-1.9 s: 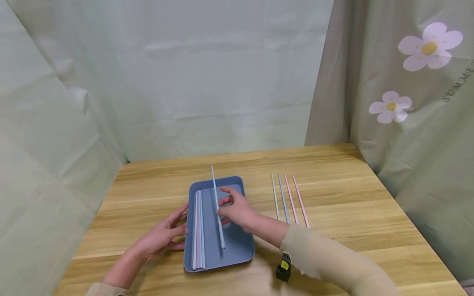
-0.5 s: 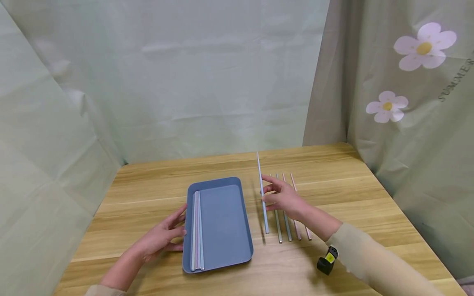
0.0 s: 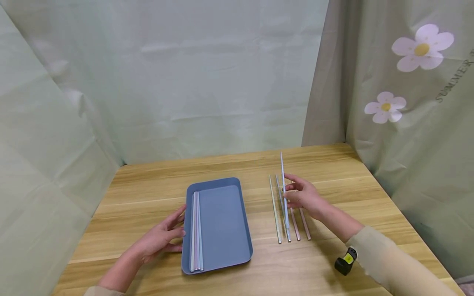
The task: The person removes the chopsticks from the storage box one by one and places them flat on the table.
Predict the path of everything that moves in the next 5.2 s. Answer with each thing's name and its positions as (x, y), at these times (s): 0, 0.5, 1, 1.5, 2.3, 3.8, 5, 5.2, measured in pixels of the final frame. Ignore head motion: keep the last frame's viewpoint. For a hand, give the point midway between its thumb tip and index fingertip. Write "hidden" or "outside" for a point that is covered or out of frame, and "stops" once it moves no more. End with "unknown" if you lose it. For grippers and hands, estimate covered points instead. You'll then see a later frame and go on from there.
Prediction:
light blue chopstick: (284, 192) (304, 193) (308, 199) (309, 203) stops
right hand: (276, 185) (295, 185) (299, 193) (299, 197) (300, 200) (226, 199) (198, 221) (193, 223)

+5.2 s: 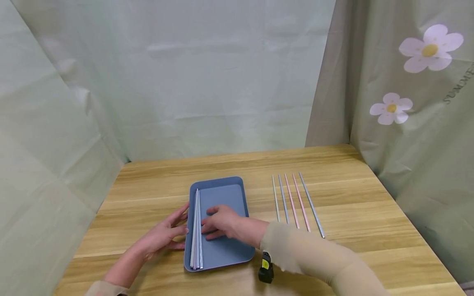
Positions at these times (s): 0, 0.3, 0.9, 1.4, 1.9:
right hand: (196, 221) (190, 225) stops

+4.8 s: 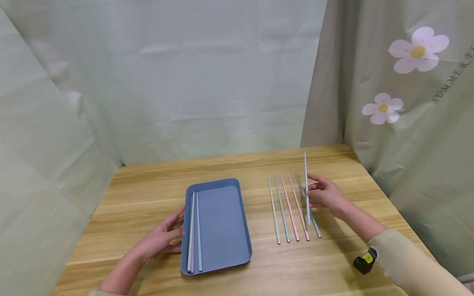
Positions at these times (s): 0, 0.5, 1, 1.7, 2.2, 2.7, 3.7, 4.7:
light blue chopstick: (307, 190) (318, 195) (317, 202) stops
right hand: (299, 185) (310, 190) (308, 196) (306, 199) (306, 198) (306, 190) (215, 207) (189, 222)

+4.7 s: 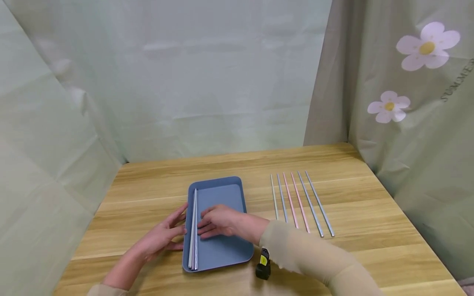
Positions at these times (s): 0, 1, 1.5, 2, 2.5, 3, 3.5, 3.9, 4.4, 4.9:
pale green chopstick: (193, 229) (194, 226) (200, 222) (213, 209) (232, 198) (262, 190) (297, 188) (319, 187) (329, 196) (328, 201)
right hand: (191, 220) (185, 224) (189, 217) (202, 202) (222, 190) (253, 183) (289, 181) (311, 180) (320, 189) (318, 193)

